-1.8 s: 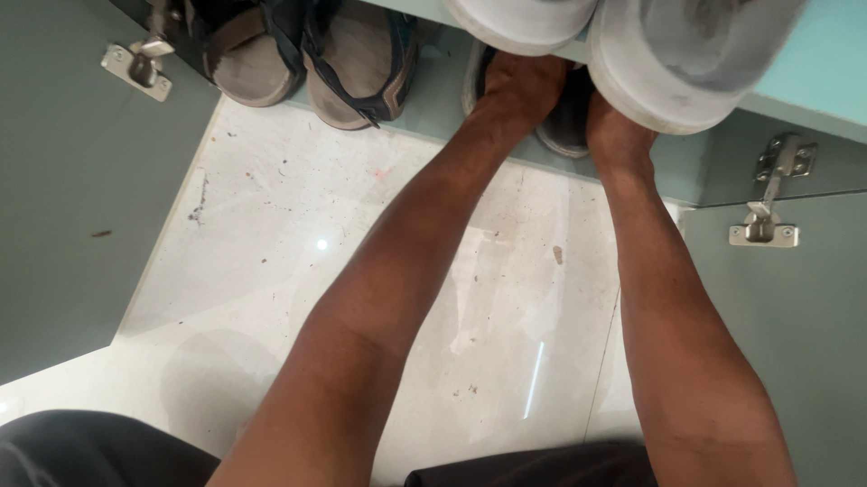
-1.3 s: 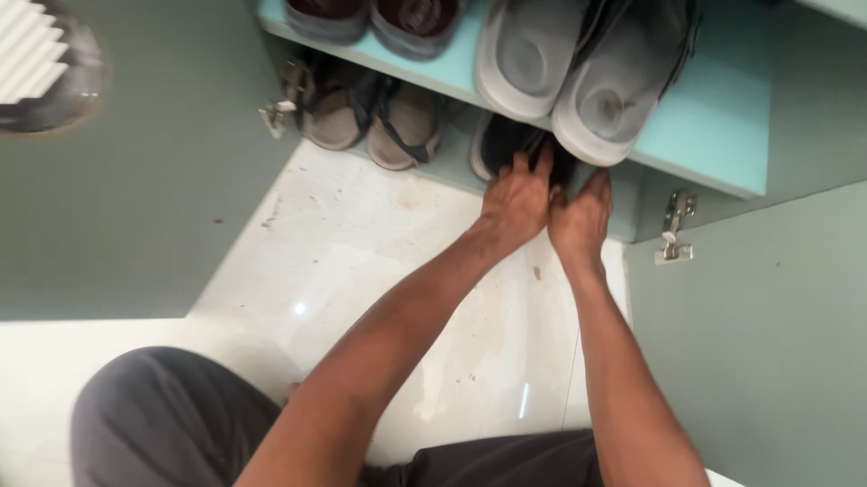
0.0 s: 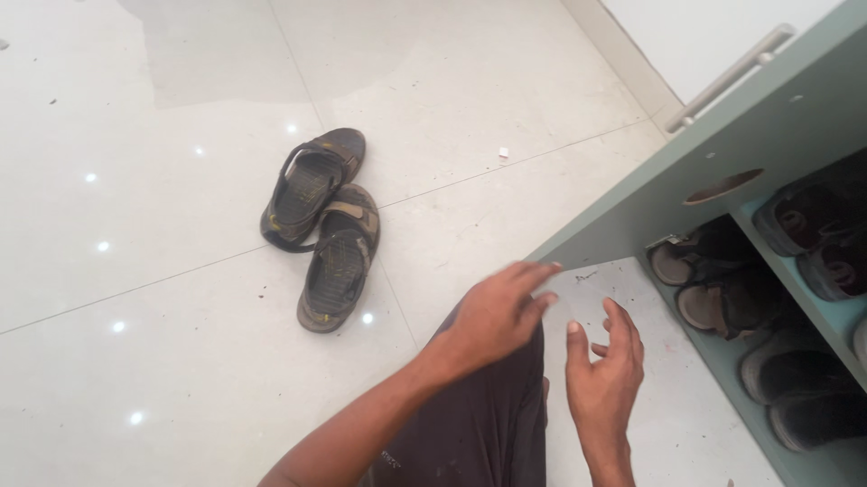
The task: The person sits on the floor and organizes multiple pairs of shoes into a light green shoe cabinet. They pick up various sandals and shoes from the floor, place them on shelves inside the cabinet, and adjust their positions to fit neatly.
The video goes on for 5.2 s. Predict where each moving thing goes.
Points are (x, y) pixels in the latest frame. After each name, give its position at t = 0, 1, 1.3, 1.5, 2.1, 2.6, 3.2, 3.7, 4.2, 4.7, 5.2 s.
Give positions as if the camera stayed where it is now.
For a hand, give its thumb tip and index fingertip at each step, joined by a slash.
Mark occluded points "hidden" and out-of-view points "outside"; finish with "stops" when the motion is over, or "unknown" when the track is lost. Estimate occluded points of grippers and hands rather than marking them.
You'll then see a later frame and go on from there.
black sandal with yellow marks (left foot): (313, 185) (313, 185) (320, 175) (323, 178) (320, 192) (311, 214) (306, 240) (295, 264) (326, 253) (579, 248) (758, 319)
black sandal with yellow marks (right foot): (340, 260) (340, 260) (344, 250) (345, 252) (351, 264) (356, 263) (358, 279) (354, 298) (413, 317) (631, 371) (752, 442)
left hand: (553, 299)/(557, 267) (291, 178)/(240, 163) (293, 197)/(275, 211) (292, 210)/(275, 209) (282, 229)/(278, 225) (274, 260)/(285, 241) (289, 286)/(282, 256) (271, 309)/(275, 293) (283, 333)/(280, 303) (505, 364)/(497, 330) (679, 407)/(694, 367)
right hand: (573, 325)/(606, 300) (350, 265)/(387, 256) (351, 265)/(381, 259) (352, 265)/(371, 264) (370, 285)/(377, 275) (378, 282)/(380, 272) (389, 291)/(388, 280) (389, 309)/(387, 290) (466, 370)/(468, 336) (706, 481)/(705, 444) outside

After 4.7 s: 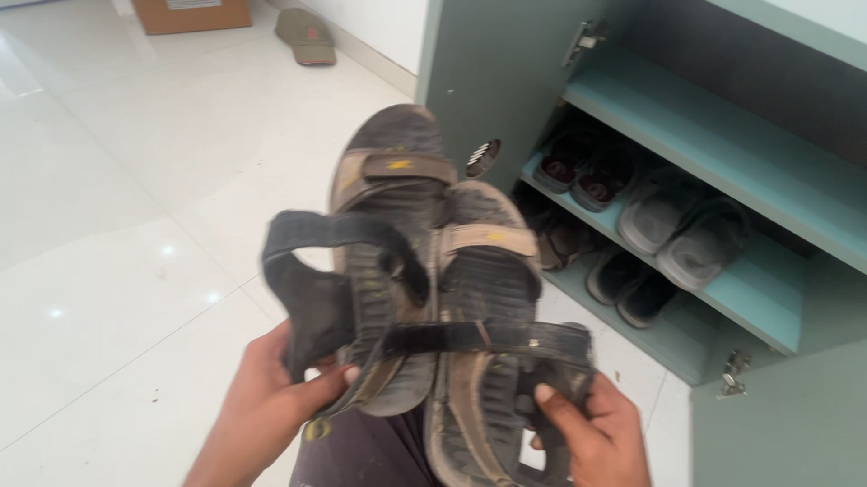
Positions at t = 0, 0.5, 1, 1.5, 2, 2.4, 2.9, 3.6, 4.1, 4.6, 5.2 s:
black sandal with yellow marks (left foot): (386, 257) (547, 253) (601, 358) (656, 386) (734, 369) (774, 355) (791, 329) (812, 312) (800, 316) (798, 308) (804, 294)
black sandal with yellow marks (right foot): (488, 338) (613, 345) (629, 447) (680, 470) (766, 466) (832, 427) (853, 390) outside (834, 348) (829, 338) (853, 316)
left hand: (348, 373)/(337, 349) (490, 343)/(494, 309) (542, 413)/(550, 388) (588, 427)/(598, 409) (656, 411)/(664, 387) (689, 372)/(705, 352) (707, 336)/(722, 323) (732, 313)/(732, 292) (750, 294)/(738, 286) (761, 293)/(747, 290) (677, 222)/(662, 210)
right hand: (544, 392)/(541, 366) (648, 416)/(646, 397) outside outside outside outside/(826, 472) (843, 434)/(841, 419) (855, 395)/(855, 382) (853, 363)/(849, 357) (840, 346)/(852, 344) (797, 325)/(805, 325)

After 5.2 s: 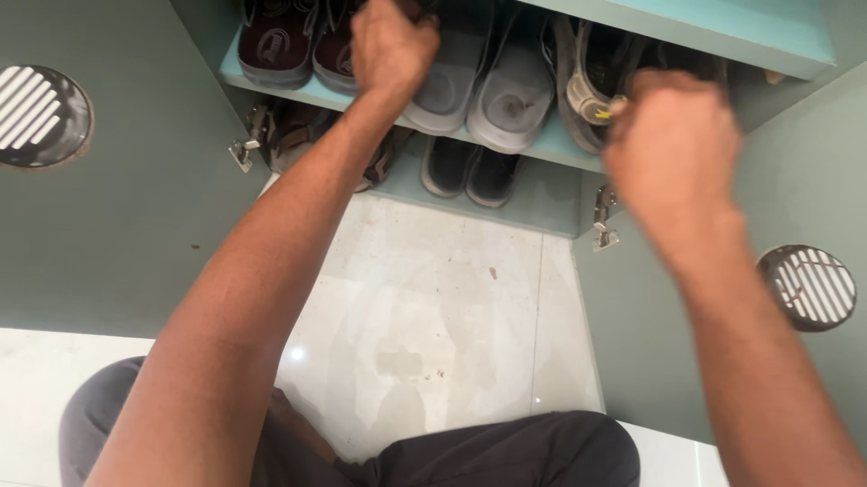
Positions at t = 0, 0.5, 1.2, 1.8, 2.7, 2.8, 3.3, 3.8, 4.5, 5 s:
dark grey slide slipper (left foot): (447, 164) (447, 164) (447, 164) (447, 164) (447, 164) (455, 156) (465, 166) (452, 182) (340, 302) hidden
dark grey slide slipper (right foot): (493, 176) (493, 176) (493, 176) (493, 176) (493, 176) (493, 176) (506, 182) (502, 192) (439, 291) (318, 222)
left hand: (436, 23)/(411, 12) (443, 39)/(412, 21) (418, 37)/(419, 36) (416, 52)/(404, 47) (450, 172)/(422, 174) (455, 173)/(425, 175) (458, 181)/(435, 183) (438, 205)/(423, 213) (348, 343)/(327, 329) (121, 382)/(153, 320)
right hand: (622, 117)/(633, 111) (490, 109)/(536, 89) (513, 109)/(531, 92) (505, 113)/(512, 100) (519, 203)/(540, 201) (521, 198)/(541, 198) (518, 194)/(526, 202) (504, 229)/(510, 232) (443, 356)/(456, 344) (378, 367)/(407, 316)

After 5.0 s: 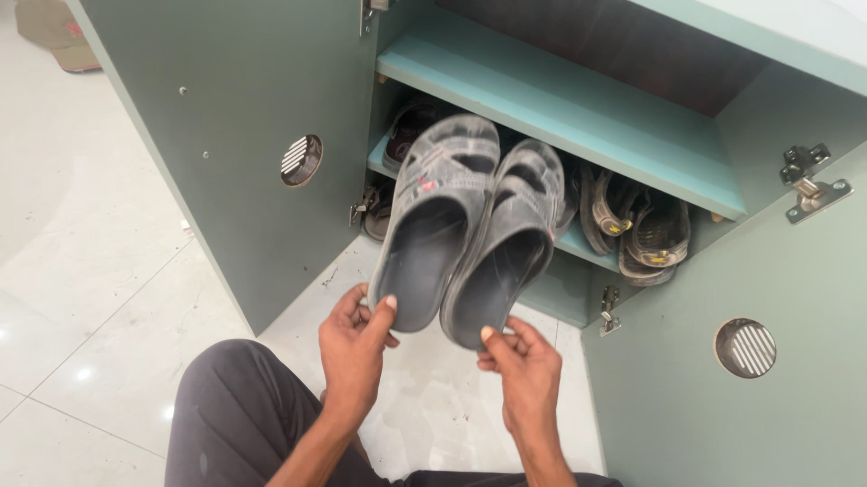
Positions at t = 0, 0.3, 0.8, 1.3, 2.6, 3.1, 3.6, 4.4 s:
dark grey slide slipper (left foot): (431, 219) (435, 163) (453, 116) (451, 99) hidden hidden hidden hidden
dark grey slide slipper (right foot): (507, 243) (519, 182) (530, 139) (515, 121) hidden (491, 116) (492, 112) hidden
left hand: (391, 301)/(381, 287) (392, 253)/(388, 241) (411, 193)/(409, 191) (427, 143)/(415, 147) unknown
right hand: (488, 332)/(497, 316) (502, 282)/(515, 265) (512, 228)/(520, 220) (512, 172)/(514, 180) unknown

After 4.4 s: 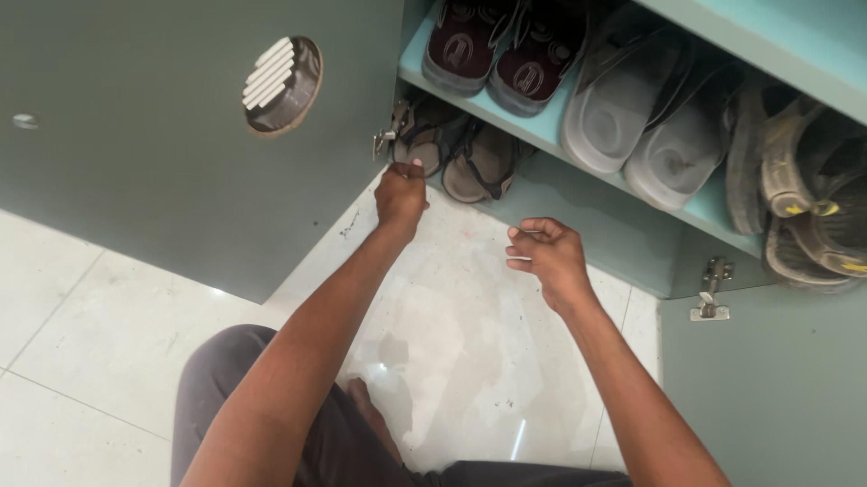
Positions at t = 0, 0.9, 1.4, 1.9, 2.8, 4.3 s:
tan sandal with dark straps (left foot): (427, 139) (445, 130) (444, 164) (437, 204) (460, 209) (433, 285)
tan sandal with dark straps (right foot): (482, 162) (499, 152) (506, 186) (503, 217) (517, 232) (509, 286)
left hand: (418, 160)/(415, 172) (435, 149)/(421, 159) (439, 212)/(410, 194) (425, 264)/(400, 246) (437, 272)/(413, 252) (414, 341)/(390, 310)
right hand: (513, 231)/(518, 227) (487, 179)/(505, 184) (499, 229)/(498, 229) (491, 281)/(493, 279) (498, 295)/(503, 287) (493, 365)/(495, 349)

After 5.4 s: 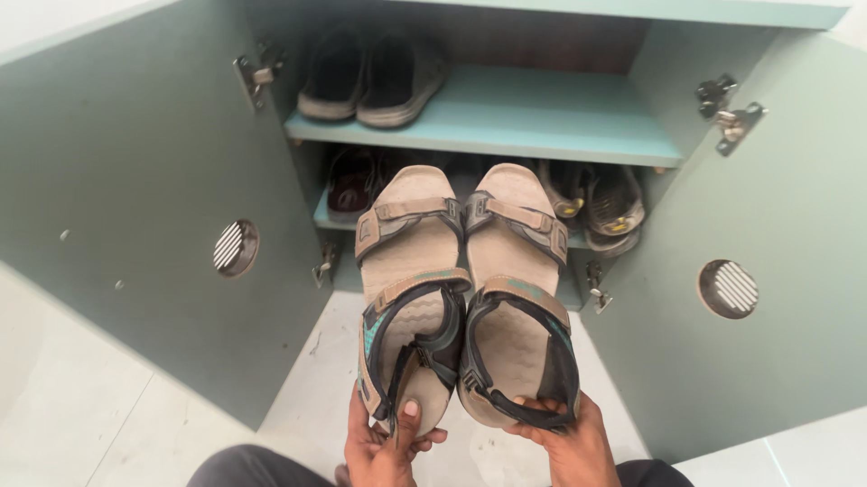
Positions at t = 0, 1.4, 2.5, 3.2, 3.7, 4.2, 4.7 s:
tan sandal with dark straps (left foot): (412, 298) (541, 114) (532, 78) (520, 96) (513, 96) (508, 93) (509, 90)
tan sandal with dark straps (right foot): (518, 298) (630, 129) (616, 85) (598, 101) (589, 103) stops
left hand: (415, 395)/(383, 364) (535, 185)/(507, 164) (537, 128)/(479, 124) (526, 132)/(472, 131) (518, 126)/(464, 124) (516, 121)/(456, 120) (513, 140)/(450, 124)
right hand: (525, 411)/(533, 394) (635, 193)/(621, 194) (626, 125)/(617, 130) (608, 131)/(611, 131) (600, 131)/(600, 130) (595, 128)/(602, 126) (596, 127)/(610, 125)

